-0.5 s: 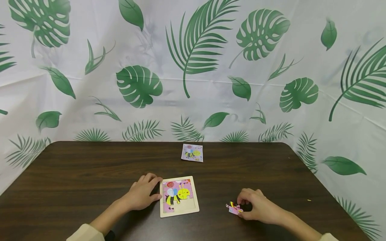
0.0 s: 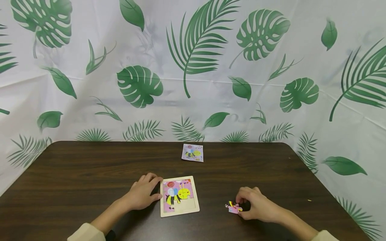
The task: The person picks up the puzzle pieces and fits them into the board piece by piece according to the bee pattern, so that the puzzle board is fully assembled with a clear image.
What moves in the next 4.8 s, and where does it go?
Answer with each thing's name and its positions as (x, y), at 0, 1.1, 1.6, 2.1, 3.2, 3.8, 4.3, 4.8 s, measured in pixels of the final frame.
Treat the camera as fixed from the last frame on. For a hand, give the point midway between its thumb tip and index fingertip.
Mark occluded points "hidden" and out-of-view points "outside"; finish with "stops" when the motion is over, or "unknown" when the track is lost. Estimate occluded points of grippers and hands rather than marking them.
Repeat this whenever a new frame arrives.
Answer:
pink puzzle piece with bee legs: (234, 208) (195, 203) (181, 205) stops
right hand: (239, 210) (201, 204) (188, 205) (186, 206) (181, 205) (182, 205) (183, 205) (194, 198)

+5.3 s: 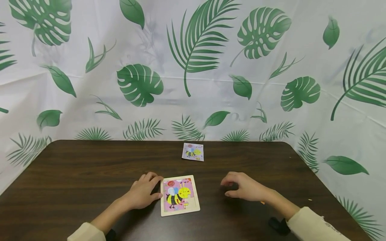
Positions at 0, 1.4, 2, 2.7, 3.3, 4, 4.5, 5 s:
pink corner puzzle piece with orange patch: hidden (259, 197) (258, 196) (240, 194) (204, 198) (191, 202) stops
right hand: (225, 190) (262, 197) (262, 197) (244, 195) (209, 199) (195, 204) stops

